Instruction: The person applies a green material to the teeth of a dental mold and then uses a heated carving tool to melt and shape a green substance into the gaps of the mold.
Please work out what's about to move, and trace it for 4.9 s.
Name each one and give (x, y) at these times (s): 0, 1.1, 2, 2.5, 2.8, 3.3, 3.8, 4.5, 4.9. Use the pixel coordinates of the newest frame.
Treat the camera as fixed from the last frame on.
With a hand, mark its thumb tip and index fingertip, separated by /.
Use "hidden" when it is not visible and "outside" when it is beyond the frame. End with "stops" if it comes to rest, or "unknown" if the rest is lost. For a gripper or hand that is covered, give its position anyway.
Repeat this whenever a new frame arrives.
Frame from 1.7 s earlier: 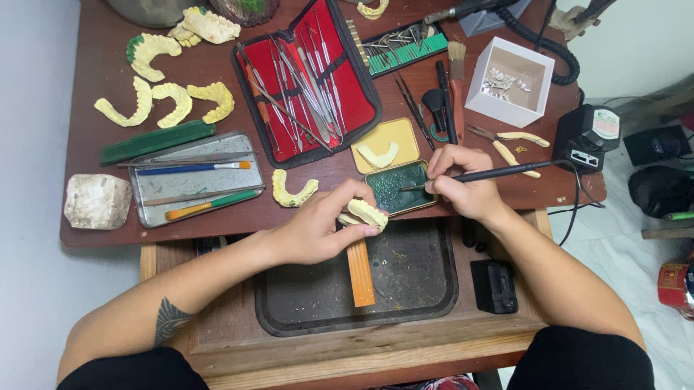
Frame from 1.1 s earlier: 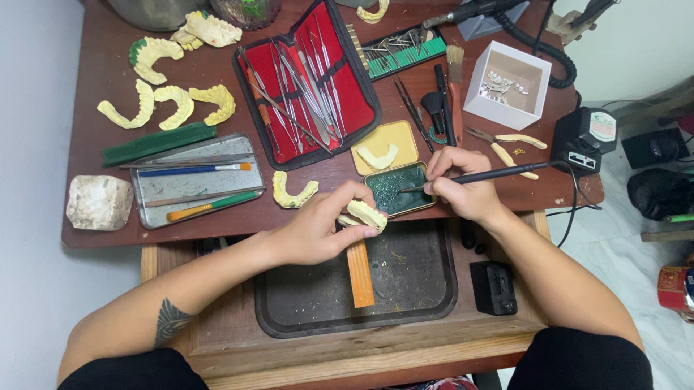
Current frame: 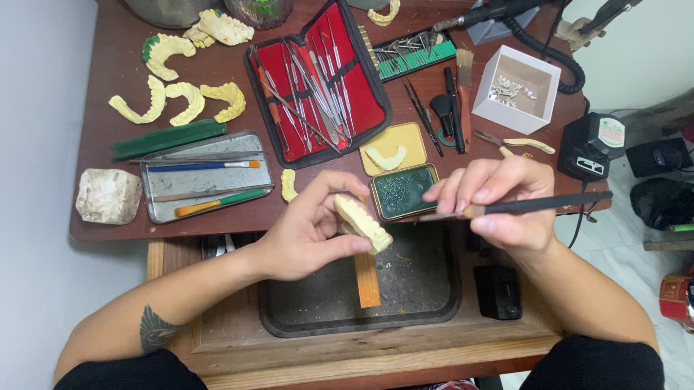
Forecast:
pale yellow dental mold: (362, 223) (348, 255) (347, 257) stops
black-handled heated wax carving pen: (515, 207) (470, 236) stops
left hand: (367, 243)/(366, 191) (347, 285)/(352, 215) (346, 288)/(350, 225) (347, 290)/(351, 224) (347, 291)/(351, 225) stops
right hand: (474, 230)/(480, 204) (428, 260)/(434, 241) stops

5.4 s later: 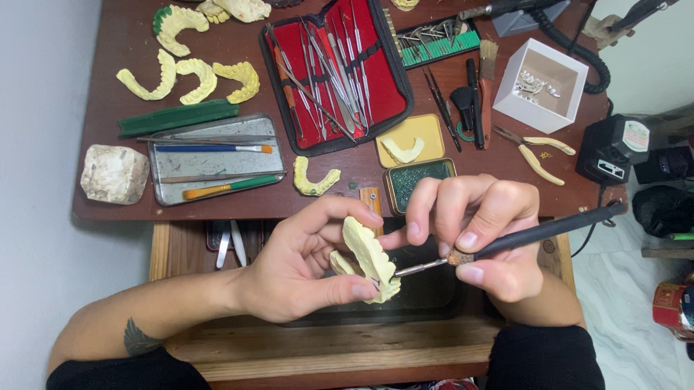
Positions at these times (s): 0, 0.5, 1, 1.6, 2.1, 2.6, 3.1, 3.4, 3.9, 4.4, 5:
left hand: (369, 292)/(375, 226) (367, 293)/(373, 226) (367, 297)/(361, 242) stops

